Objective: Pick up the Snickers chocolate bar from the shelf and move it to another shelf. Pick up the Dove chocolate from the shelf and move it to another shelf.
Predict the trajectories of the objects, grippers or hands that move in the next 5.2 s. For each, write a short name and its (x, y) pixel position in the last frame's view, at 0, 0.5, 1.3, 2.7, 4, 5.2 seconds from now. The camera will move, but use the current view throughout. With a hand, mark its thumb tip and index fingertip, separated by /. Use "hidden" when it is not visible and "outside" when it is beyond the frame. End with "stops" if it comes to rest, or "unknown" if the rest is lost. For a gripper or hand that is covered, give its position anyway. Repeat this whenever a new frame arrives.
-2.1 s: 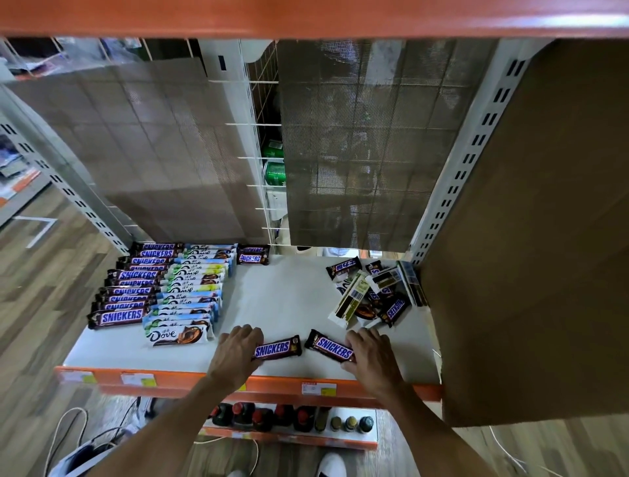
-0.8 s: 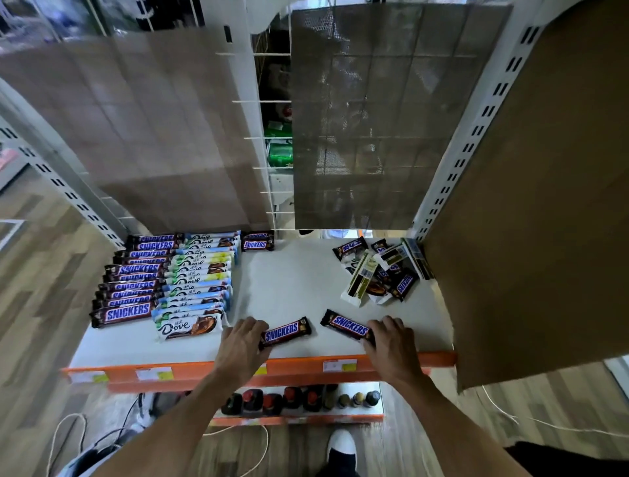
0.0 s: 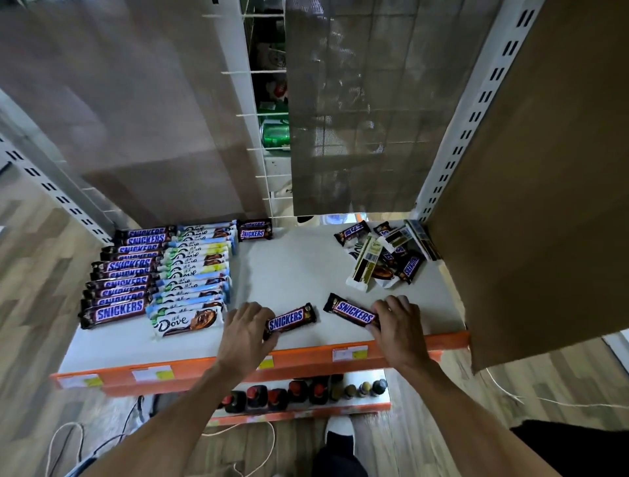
Snickers bar: (288, 320) (273, 302) (293, 268) (300, 230) stops
Snickers bar: (352, 311) (325, 289) (309, 249) (300, 221) stops
left hand: (277, 333)/(269, 323) (261, 317)/(250, 304) (281, 274)/(272, 266) (287, 233)/(282, 226) (288, 270)/(278, 237) (371, 304)/(359, 288)
right hand: (368, 340)/(375, 319) (343, 303)/(349, 289) (322, 256)/(326, 245) (319, 217)/(315, 216) (331, 258)/(338, 235) (400, 312)/(407, 282)

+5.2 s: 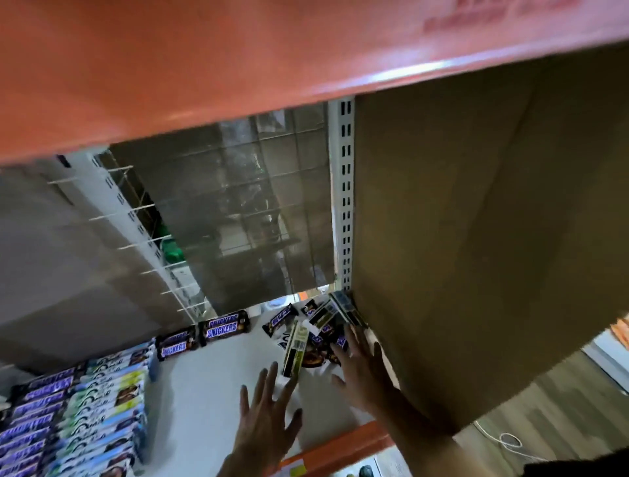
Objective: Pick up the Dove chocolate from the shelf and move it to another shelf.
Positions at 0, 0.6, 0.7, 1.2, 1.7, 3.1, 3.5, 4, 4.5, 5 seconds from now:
yellow and white Dove bar: (294, 349) (294, 349) (294, 349) (270, 379) (234, 411) (229, 416) (228, 433) (225, 449) (179, 468) outside
blue and white Dove bar: hidden hidden hidden (297, 340) (262, 374) (286, 397) (290, 394) (287, 399) (255, 422) (211, 462)
left hand: (299, 404)/(290, 384) (306, 398)/(301, 358) (300, 397)/(295, 361) (274, 425)/(273, 391) (211, 454)/(211, 431) (209, 448)/(231, 397) (227, 450)/(230, 411) outside/(205, 449) outside/(157, 467) outside
right hand: (335, 401)/(338, 363) (317, 387)/(325, 350) (325, 400)/(324, 359) (296, 411)/(296, 368) (266, 381)/(265, 379) (303, 415)/(313, 393) (308, 417)/(315, 395) (310, 421)/(311, 395) (287, 437)/(281, 414) (247, 456)/(239, 440)

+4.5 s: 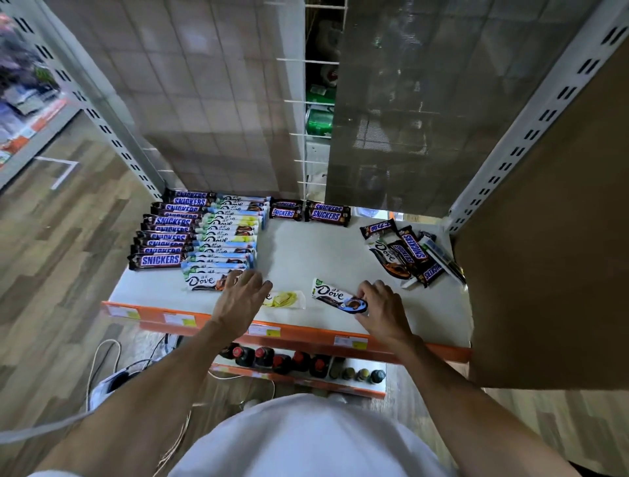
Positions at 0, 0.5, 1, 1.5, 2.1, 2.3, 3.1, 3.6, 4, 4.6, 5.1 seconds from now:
yellow and white Dove bar: (274, 299) (237, 292) (218, 289) (212, 288) stops
blue and white Dove bar: (340, 297) (303, 307) (249, 309) (215, 302) (208, 295) stops
left hand: (244, 315)/(259, 291) (205, 306)/(218, 285) (191, 300)/(195, 282) (181, 302)/(183, 276) (178, 291)/(173, 276) (179, 292)/(172, 286) (193, 280)/(192, 259) (289, 283)/(291, 252) (352, 291)/(355, 261) (394, 299)/(400, 270) (402, 300)/(405, 268)
right hand: (359, 320)/(362, 301) (326, 317)/(324, 303) (270, 313)/(268, 301) (236, 307)/(233, 291) (229, 298)/(231, 282) (228, 297)/(232, 283) (253, 295)/(260, 277) (349, 308)/(364, 276) (408, 317)/(428, 286) (425, 288)/(449, 262) (428, 287)/(445, 266)

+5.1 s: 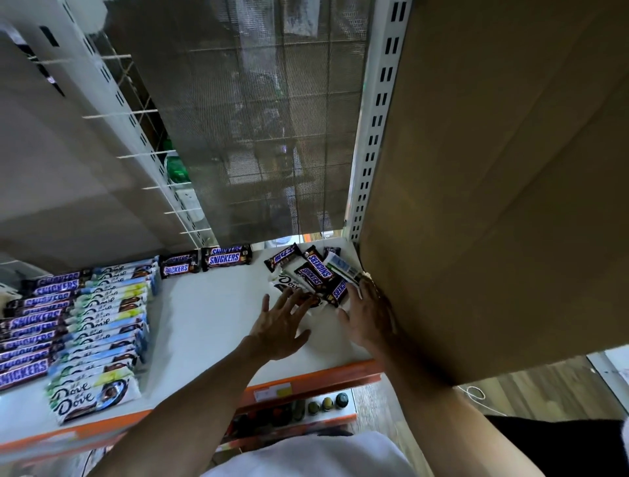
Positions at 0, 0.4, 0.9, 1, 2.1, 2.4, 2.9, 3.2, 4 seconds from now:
brown and white Dove bar: (294, 288) (272, 309) (252, 324) (248, 327) (227, 347) (222, 347) (215, 350) (215, 351) (190, 375)
dark blue and white Dove bar: (345, 269) (340, 291) (317, 308) (312, 314) (278, 334) (280, 333) (278, 339) (279, 339) (259, 353)
left hand: (312, 330)/(313, 293) (284, 352)/(285, 323) (250, 379)/(264, 340) (240, 381)/(254, 340) (198, 362)/(205, 345) (203, 363)/(201, 341) (193, 366)/(192, 341) (191, 372)/(191, 344) (151, 408)/(157, 381)
right hand: (339, 306)/(350, 278) (337, 324)/(345, 301) (330, 339)/(323, 314) (329, 340)/(319, 318) (289, 339)/(290, 330) (289, 350)/(295, 331) (295, 349)/(294, 332) (295, 348)/(297, 327) (281, 363)/(279, 344)

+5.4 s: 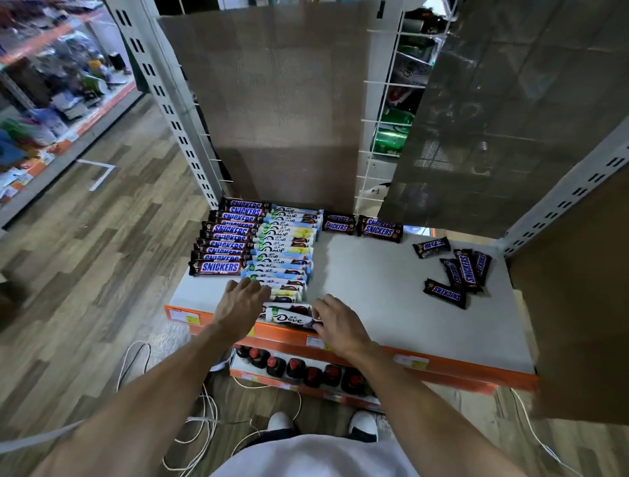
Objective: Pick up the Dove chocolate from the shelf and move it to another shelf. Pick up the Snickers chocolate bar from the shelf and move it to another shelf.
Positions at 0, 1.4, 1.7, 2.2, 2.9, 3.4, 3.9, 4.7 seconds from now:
brown and white Dove bar: (281, 307) (263, 302) (262, 303) (274, 306) stops
dark blue and white Dove bar: (292, 317) (264, 310) (263, 311) (273, 314) stops
short Snickers bar: (445, 293) (445, 293) (445, 293) (445, 293) (445, 293) (445, 293) (445, 293) (412, 308)
Snickers bar: (467, 269) (467, 269) (467, 269) (467, 269) (467, 269) (467, 269) (467, 269) (467, 309)
left hand: (252, 318)/(261, 303) (233, 302)/(233, 299) (221, 312)/(230, 299) (261, 300)/(256, 277) (372, 318)/(370, 278) (433, 321)/(432, 282) (455, 317)/(446, 288) (394, 321)/(401, 303)
right hand: (313, 324)/(314, 313) (277, 312)/(284, 302) (277, 315)/(284, 304) (303, 311)/(309, 293) (404, 329)/(419, 292) (460, 318)/(470, 292) (458, 303)/(464, 281) (473, 348)/(477, 325)

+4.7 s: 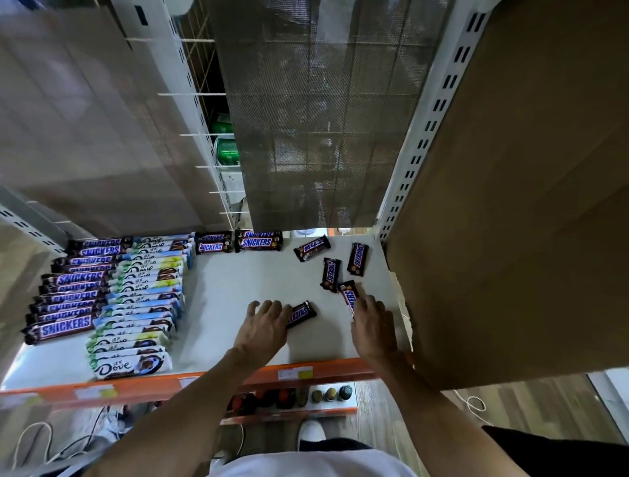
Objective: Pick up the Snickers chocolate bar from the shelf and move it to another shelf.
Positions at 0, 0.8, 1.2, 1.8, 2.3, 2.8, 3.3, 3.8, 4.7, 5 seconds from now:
short Snickers bar: (297, 315) (262, 327) (258, 321) (258, 322) (251, 325) (262, 334) (259, 338) (258, 338) (254, 330) (239, 308)
Snickers bar: (352, 302) (311, 323) (305, 321) (297, 327) (310, 312) (313, 316) (306, 322) (308, 323) (297, 314) (285, 299)
left hand: (277, 334)/(281, 314) (235, 358)/(240, 334) (247, 351)/(241, 329) (248, 347)/(241, 327) (248, 332)/(238, 322) (245, 362)/(251, 327) (248, 366)/(238, 341) (249, 363)/(241, 340) (247, 350)/(236, 332) (226, 325)/(221, 307)
right hand: (358, 340)/(357, 317) (322, 341)/(320, 322) (302, 329)/(312, 314) (309, 328)/(306, 304) (321, 330)/(329, 312) (312, 330)/(326, 311) (313, 338)/(322, 321) (323, 342)/(328, 321) (312, 335)/(317, 316) (300, 317)/(300, 300)

